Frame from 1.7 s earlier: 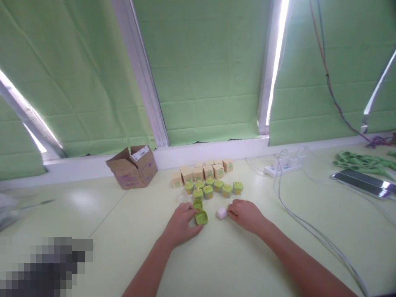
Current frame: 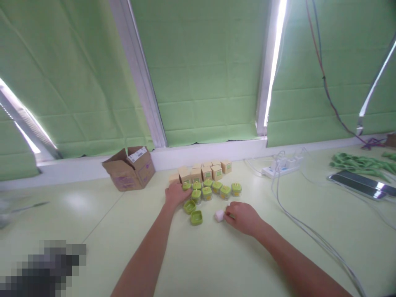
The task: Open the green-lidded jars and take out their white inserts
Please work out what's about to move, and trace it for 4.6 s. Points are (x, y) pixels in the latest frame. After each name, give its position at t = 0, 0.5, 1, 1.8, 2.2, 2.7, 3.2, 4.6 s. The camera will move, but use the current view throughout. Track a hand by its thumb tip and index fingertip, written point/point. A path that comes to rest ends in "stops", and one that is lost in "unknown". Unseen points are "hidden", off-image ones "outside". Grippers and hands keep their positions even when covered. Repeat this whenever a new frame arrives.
green jar lid: (196, 218) (196, 218) (196, 218) (196, 215) (196, 213) (200, 207) stops
green jar lid: (186, 186) (198, 205) (213, 223) (217, 219) (218, 218) (218, 218) (221, 225) (208, 230)
clear plastic jar: (187, 191) (197, 211) (207, 227) (205, 229) (199, 229) (192, 220) hidden hidden
left hand: (190, 188)/(184, 189) (199, 214)/(200, 200) (215, 234)/(217, 220) (210, 242)/(211, 225) (201, 239)/(203, 223) (198, 222)/(198, 206) (209, 232)/(221, 217) (215, 240)/(216, 224)
right hand: (227, 215)/(231, 218) (220, 217)/(220, 212) (217, 224)/(223, 226) (223, 213)/(227, 219) (224, 211)/(227, 218) (223, 211)/(225, 217) (219, 216)/(219, 222) (216, 241)/(209, 224)

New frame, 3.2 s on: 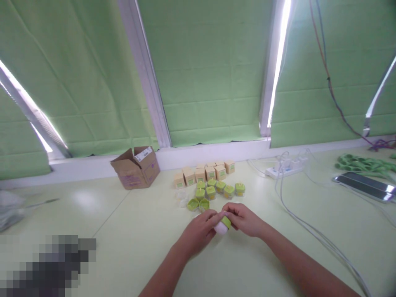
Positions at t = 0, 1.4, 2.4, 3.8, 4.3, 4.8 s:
green jar lid: (226, 222) (213, 226) (213, 223) stops
pinkish-white insert: (221, 228) (219, 224) (221, 224) (222, 220) (222, 222) (227, 212)
left hand: (214, 229)/(225, 214) (220, 237)/(220, 222) (217, 226)/(222, 221) (218, 232)/(221, 215) (217, 235)/(220, 225) (215, 230)/(215, 224)
right hand: (224, 213)/(224, 219) (220, 237)/(213, 220) (219, 236)/(215, 221) (220, 227)/(219, 219) (222, 231)/(220, 222) (227, 217)/(225, 213)

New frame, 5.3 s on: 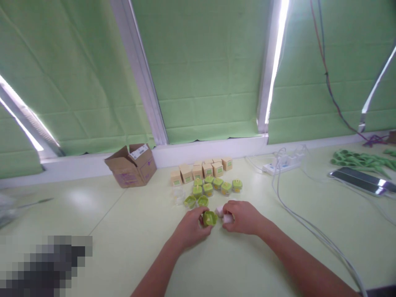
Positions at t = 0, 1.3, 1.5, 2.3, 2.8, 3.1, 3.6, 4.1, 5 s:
small thin metal tool: hidden hidden hidden hidden hidden hidden hidden (224, 216) (234, 207)
left hand: (209, 226)/(210, 213) (216, 227)/(216, 210) (216, 228)/(218, 210) (216, 229)/(219, 211) (215, 229)/(217, 210) (214, 230)/(217, 212) (215, 229)/(217, 212) (211, 228)/(213, 213) (208, 231)/(208, 218)
right hand: (227, 225)/(227, 216) (218, 220)/(217, 219) (218, 220)/(217, 219) (218, 221)/(219, 221) (216, 220)/(218, 219) (217, 222)/(220, 221) (217, 222)/(220, 221) (221, 215)/(221, 216) (232, 207)/(236, 212)

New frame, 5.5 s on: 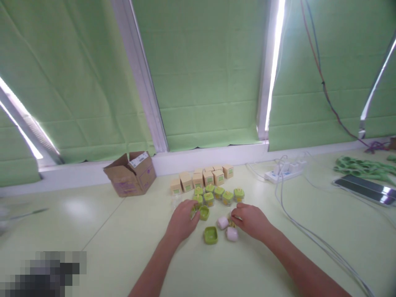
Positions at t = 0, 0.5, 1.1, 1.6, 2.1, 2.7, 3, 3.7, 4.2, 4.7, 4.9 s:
green jar lid: (210, 235) (210, 235) (210, 235) (208, 226) (204, 219) (200, 221) stops
green jar lid: (198, 200) (198, 200) (204, 202) (226, 242) (219, 231) (222, 228) (225, 220) (227, 218) (229, 232) (217, 233) (216, 231)
clear plastic jar: (198, 205) (197, 204) (202, 208) (221, 246) (214, 234) (214, 235) (213, 236) (206, 226) (205, 221) stops
white insert: hidden hidden hidden hidden hidden hidden (221, 225) (222, 224) (224, 240) (222, 228) (223, 228)
small thin metal tool: (237, 218) (237, 218) (238, 218) (234, 223) (229, 227) (234, 223) (238, 216) hidden hidden hidden hidden
left hand: (198, 212)/(199, 205) (198, 206)/(198, 197) (205, 211)/(205, 197) (223, 258)/(228, 236) (220, 242)/(221, 223) (218, 242)/(219, 224) (215, 245)/(219, 226) (208, 231)/(206, 213) (220, 245)/(229, 225) (224, 242)/(222, 227) (225, 240)/(222, 228)
right hand: (233, 216)/(237, 221) (233, 216)/(237, 221) (230, 215)/(235, 220) (228, 214)/(236, 225) (222, 229)/(229, 233) (226, 220)/(233, 227) (229, 212)/(237, 222) (229, 210)/(236, 221) (224, 221)/(225, 228) (222, 234)/(217, 218) (221, 240)/(214, 223)

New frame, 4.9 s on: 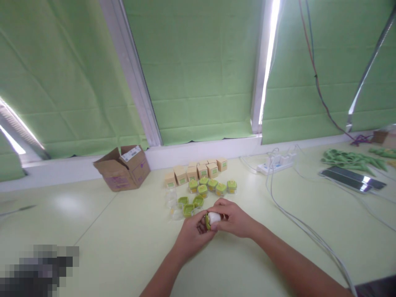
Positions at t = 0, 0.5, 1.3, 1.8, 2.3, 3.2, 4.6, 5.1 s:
white insert: (214, 218) (215, 219) (214, 221) (214, 215) (219, 205) (240, 204) stops
left hand: (216, 229)/(214, 218) (211, 218)/(216, 220) (208, 221)/(215, 220) (207, 226)/(212, 215) (211, 229)/(212, 216) (208, 226)/(208, 208) (211, 228)/(213, 210) (211, 230)/(213, 211)
right hand: (213, 229)/(206, 214) (212, 231)/(211, 222) (209, 233)/(208, 220) (211, 225)/(211, 214) (218, 209)/(215, 202) (237, 200)/(238, 194) (214, 219)/(218, 220) (214, 221)/(217, 222)

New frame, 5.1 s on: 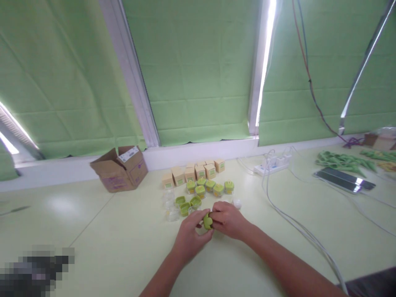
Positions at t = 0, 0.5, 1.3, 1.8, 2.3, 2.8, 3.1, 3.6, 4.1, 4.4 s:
right hand: (211, 221)/(214, 222) (211, 223)/(214, 224) (211, 224)/(214, 226) (210, 224)/(214, 224) (212, 225)/(214, 226) (211, 226)/(215, 225) (211, 224)/(214, 225) (212, 224)/(216, 225) (217, 224)/(217, 224) (218, 218)/(219, 219)

